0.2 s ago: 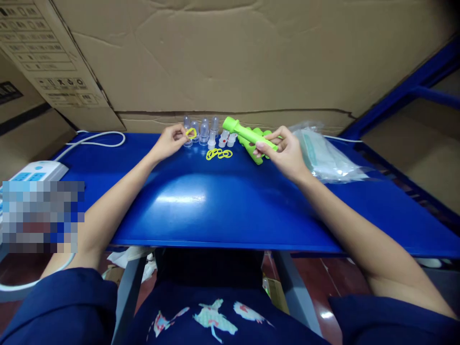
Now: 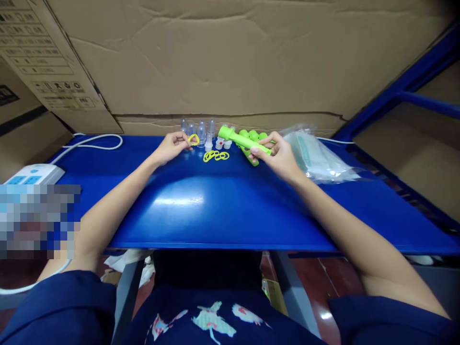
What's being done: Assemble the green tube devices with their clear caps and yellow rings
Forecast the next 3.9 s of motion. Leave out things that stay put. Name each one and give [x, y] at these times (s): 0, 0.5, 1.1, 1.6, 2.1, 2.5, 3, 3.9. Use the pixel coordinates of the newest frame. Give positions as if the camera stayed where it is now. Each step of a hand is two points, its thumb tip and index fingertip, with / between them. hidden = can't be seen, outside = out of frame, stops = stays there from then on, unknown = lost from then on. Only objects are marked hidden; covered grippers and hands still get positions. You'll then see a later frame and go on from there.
green plastic tube: [245, 142] [245, 142] [248, 142] [247, 152] [241, 147] [244, 147] [244, 147] [235, 149]
yellow ring: [193, 140] [180, 189] [178, 186] [205, 159] stops
left hand: [195, 142]/[187, 145] [193, 143]/[187, 145] [181, 190]/[181, 185] [213, 163]/[206, 157] [207, 152]/[207, 155] [211, 155]/[204, 161] [210, 157]/[208, 156] [204, 161]/[207, 159]
right hand: [248, 150]/[257, 144] [248, 153]/[255, 144] [250, 149]/[257, 141] [246, 158]/[248, 152] [235, 156]/[240, 150] [214, 153]/[214, 154] [221, 140]/[221, 145] [220, 150]/[220, 141]

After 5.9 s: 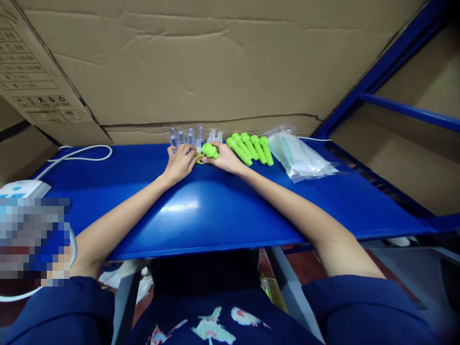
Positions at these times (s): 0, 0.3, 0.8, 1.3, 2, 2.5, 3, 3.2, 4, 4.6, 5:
green plastic tube: [215, 154] [222, 154] [224, 154] [224, 153] [226, 159] [228, 156] [212, 165] [217, 171] stops
yellow ring: [199, 158] [192, 157] [201, 155] [205, 157] [197, 160] [199, 155] [198, 157] [199, 156] [207, 148] stops
left hand: [197, 157]/[198, 158] [201, 153]/[199, 156] [205, 155]/[202, 153] [206, 155]/[206, 151] [210, 161]/[205, 162] [201, 154]/[200, 154] [199, 155]/[199, 152] [199, 155]/[202, 153] [209, 149]/[209, 150] [205, 151]/[209, 149] [207, 152]/[209, 148]
right hand: [200, 159]/[204, 152] [201, 155]/[206, 149] [203, 156]/[208, 151] [204, 156]/[209, 151] [204, 152]/[210, 151] [206, 149]/[213, 150] [202, 161]/[200, 151] [201, 160]/[198, 149] [208, 151]/[204, 146] stops

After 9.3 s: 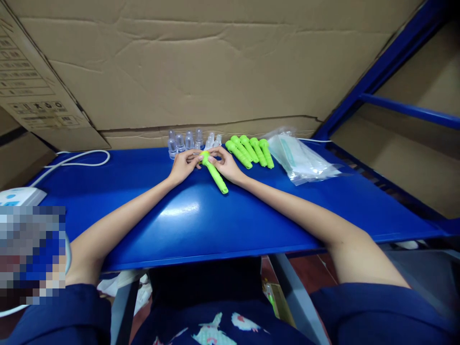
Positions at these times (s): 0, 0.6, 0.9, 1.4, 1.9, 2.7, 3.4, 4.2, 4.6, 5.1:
left hand: [204, 157]/[204, 154] [205, 158]/[202, 157] [207, 159]/[199, 158] [206, 157]/[203, 158] [206, 156]/[204, 158] [214, 163]/[207, 145] stops

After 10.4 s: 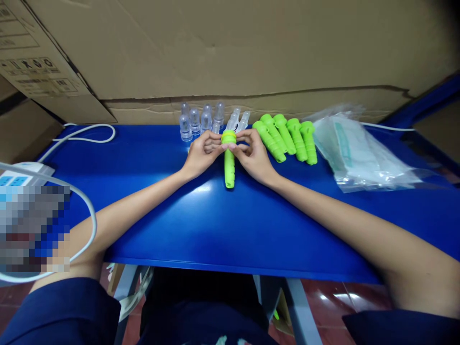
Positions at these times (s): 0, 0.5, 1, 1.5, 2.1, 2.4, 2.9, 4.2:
green plastic tube: [229, 161] [229, 158] [225, 154] [221, 154] [223, 154] [222, 155] [225, 156] [228, 160]
left hand: [233, 146]/[221, 140] [232, 144]/[223, 132] [226, 138]/[221, 126] [223, 136]/[223, 124] [224, 138]/[220, 131] [224, 137]/[219, 128] [228, 139]/[223, 128] [229, 143]/[219, 140]
right hand: [229, 145]/[236, 137] [226, 146]/[231, 133] [223, 140]/[227, 125] [223, 145]/[226, 127] [224, 145]/[227, 128] [223, 145]/[227, 128] [230, 140]/[232, 129] [227, 141]/[229, 133]

